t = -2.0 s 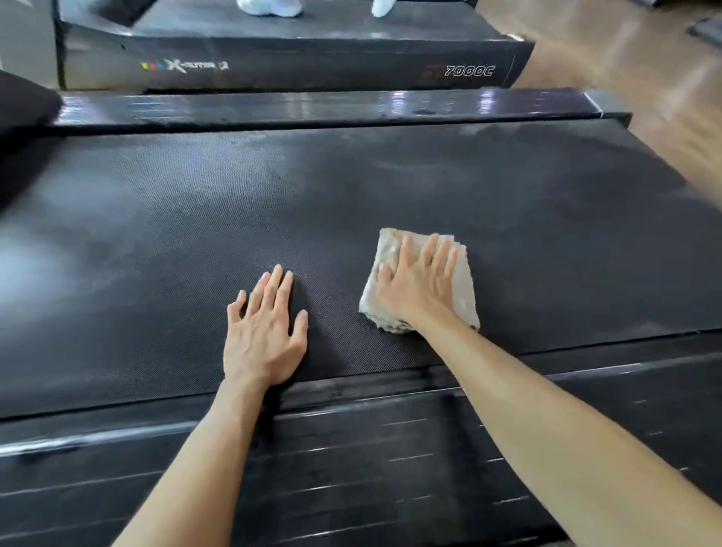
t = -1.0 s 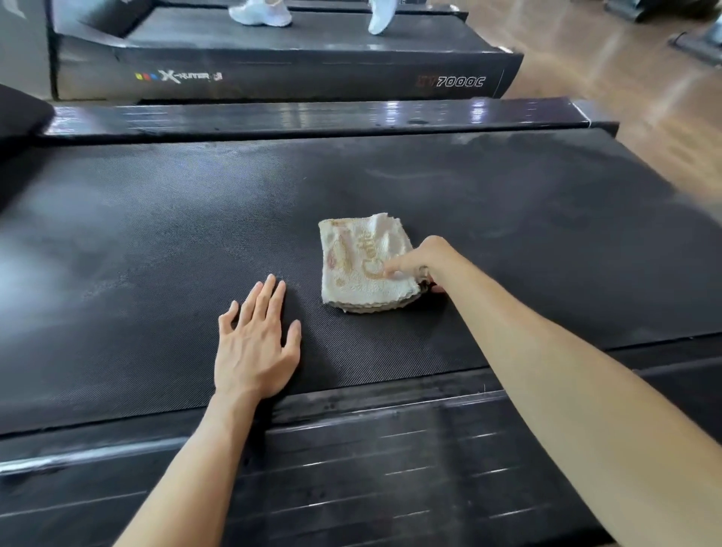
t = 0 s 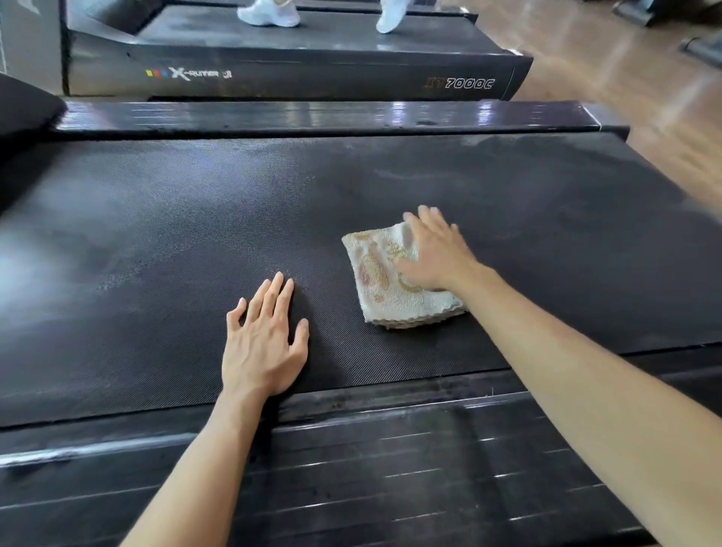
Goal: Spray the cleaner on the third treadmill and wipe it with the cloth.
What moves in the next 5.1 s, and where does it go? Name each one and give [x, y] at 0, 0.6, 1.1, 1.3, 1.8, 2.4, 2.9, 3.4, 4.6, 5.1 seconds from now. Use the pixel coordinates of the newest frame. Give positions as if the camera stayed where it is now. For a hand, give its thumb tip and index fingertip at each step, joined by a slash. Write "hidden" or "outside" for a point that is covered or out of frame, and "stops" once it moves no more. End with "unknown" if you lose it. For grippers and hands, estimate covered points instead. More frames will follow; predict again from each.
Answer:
folded off-white printed cloth: [404, 276] [418, 300] [426, 331] [433, 298] [443, 286] [429, 254] [433, 235] [448, 237] [424, 200] [442, 215]
left hand: [302, 321]/[288, 280] [302, 320]/[288, 279] [303, 320]/[288, 281] [303, 321]/[288, 281] [303, 320]/[289, 279] [318, 235]/[300, 205] stops
right hand: [397, 257]/[412, 212] [380, 299]/[390, 259] [381, 325]/[384, 281] [387, 285]/[397, 248] [403, 267]/[413, 237] [396, 236]/[411, 208] [400, 218]/[412, 195] [413, 220]/[425, 195] [396, 186]/[407, 169] [410, 200]/[416, 181]

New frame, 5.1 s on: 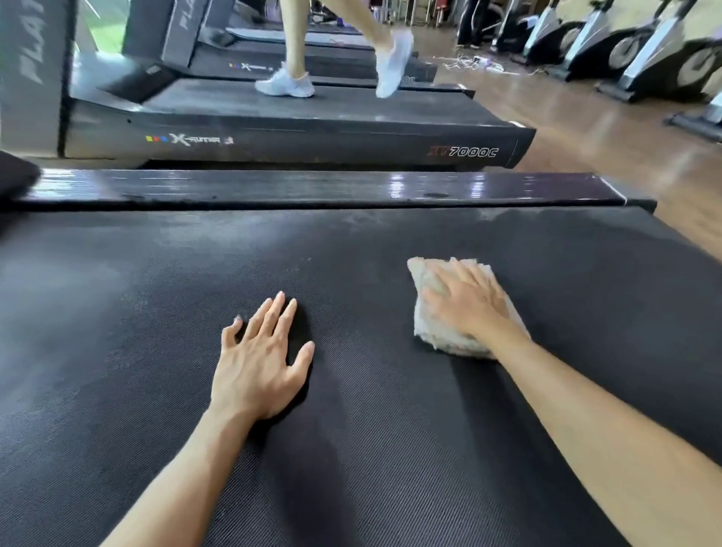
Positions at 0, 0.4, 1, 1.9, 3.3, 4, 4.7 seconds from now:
folded off-white printed cloth: [465, 307] [419, 328] [431, 316] [378, 291] [400, 248] [528, 492] [592, 471]
left hand: [309, 341]/[293, 296] [309, 340]/[293, 296] [311, 341]/[294, 297] [308, 341]/[294, 294] [309, 340]/[293, 293] [420, 517]/[379, 418] [453, 485]/[416, 401]
right hand: [426, 289]/[432, 264] [381, 316]/[378, 280] [399, 306]/[395, 273] [336, 280]/[344, 249] [376, 245]/[371, 236] [494, 502]/[473, 410] [535, 453]/[539, 383]

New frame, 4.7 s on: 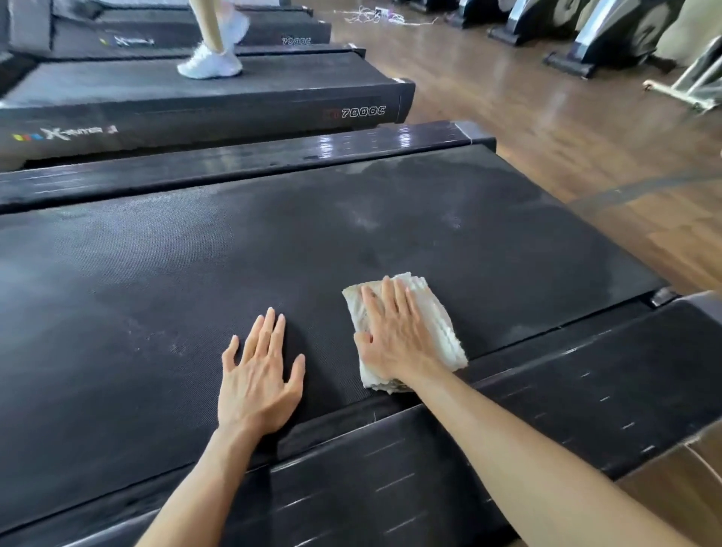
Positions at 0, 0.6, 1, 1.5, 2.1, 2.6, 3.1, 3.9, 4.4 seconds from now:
folded off-white printed cloth: [403, 332] [371, 289] [384, 308] [381, 302] [353, 281] [361, 285] [390, 302] [382, 311] [414, 325]
left hand: [298, 355]/[278, 313] [299, 351]/[281, 312] [298, 325]/[285, 291] [301, 324]/[286, 288] stops
right hand: [363, 329]/[372, 285] [345, 275]/[347, 250] [355, 303]/[357, 268] [394, 277]/[415, 269] [370, 261]/[404, 267] [391, 298]/[404, 295] [381, 281]/[387, 252] [341, 309]/[343, 274] [375, 323]/[377, 287]

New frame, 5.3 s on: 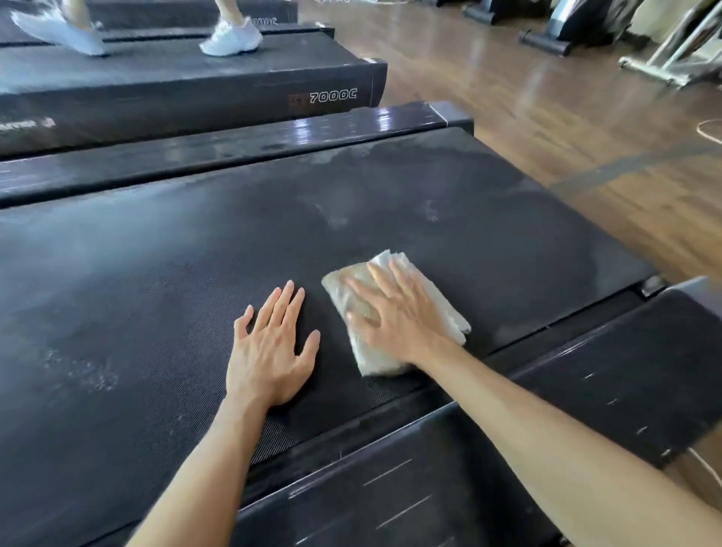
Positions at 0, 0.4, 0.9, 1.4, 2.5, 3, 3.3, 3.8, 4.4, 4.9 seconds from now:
folded off-white printed cloth: [394, 314] [416, 278] [410, 271] [419, 262] [395, 240] [400, 253] [349, 234] [384, 237] [378, 250] [409, 261]
right hand: [354, 310]/[354, 274] [376, 268]/[382, 243] [372, 260]/[377, 235] [384, 250]/[391, 227] [366, 229]/[365, 215] [371, 247]/[358, 238] [330, 250]/[316, 236] [368, 235]/[356, 234] [362, 255]/[350, 247] [379, 262]/[364, 246]

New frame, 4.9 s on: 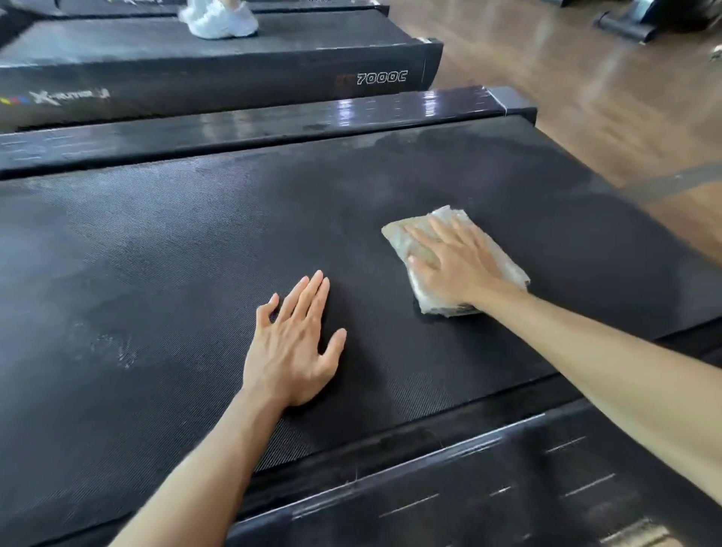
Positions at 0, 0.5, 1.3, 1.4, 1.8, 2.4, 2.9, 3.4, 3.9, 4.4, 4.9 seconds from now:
folded off-white printed cloth: [452, 262] [460, 286] [445, 310] [444, 308] [505, 344] [515, 333] [487, 294] [486, 280] [515, 277] [561, 276] [583, 268]
left hand: [340, 329]/[325, 278] [339, 329]/[323, 279] [365, 324]/[341, 268] [374, 332]/[343, 275] [462, 378]/[414, 301] [426, 302]/[395, 254] [423, 301]/[384, 258] [419, 300]/[384, 259] [420, 300]/[385, 260] [417, 301]/[384, 261] [429, 303]/[406, 255]
right hand: [418, 260]/[402, 240] [423, 281]/[417, 246] [404, 305]/[393, 267] [403, 302]/[393, 264] [464, 340]/[457, 295] [484, 315]/[469, 277] [448, 284]/[445, 245] [448, 270]/[446, 233] [477, 267]/[476, 233] [523, 263]/[520, 231] [548, 254]/[544, 224]

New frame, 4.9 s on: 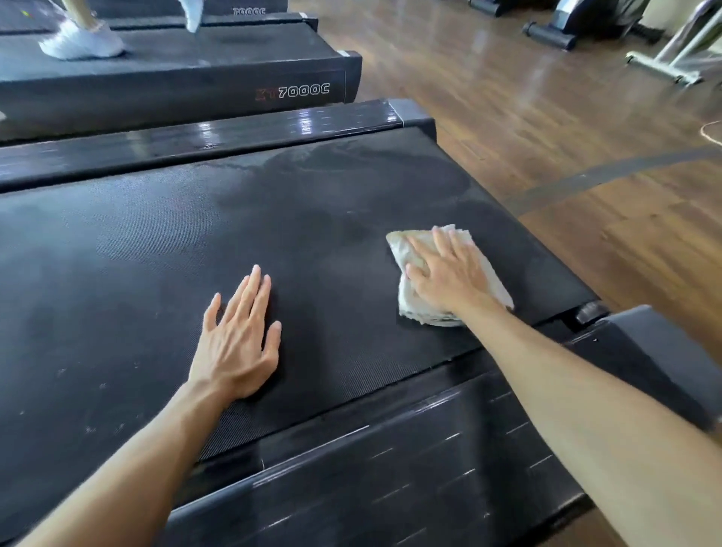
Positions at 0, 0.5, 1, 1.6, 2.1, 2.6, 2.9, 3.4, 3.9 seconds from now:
folded off-white printed cloth: [446, 275] [479, 272] [510, 273] [533, 269] [530, 279] [526, 266] [501, 293] [481, 281] [438, 240]
left hand: [276, 323]/[262, 276] [348, 297]/[325, 256] stops
right hand: [411, 264]/[413, 235] [446, 256]/[448, 229] [479, 254]/[485, 229] [511, 243]/[523, 226] [514, 256]/[537, 238] [512, 241]/[540, 230] [470, 273]/[480, 242] [451, 264]/[458, 235] [410, 224]/[417, 201]

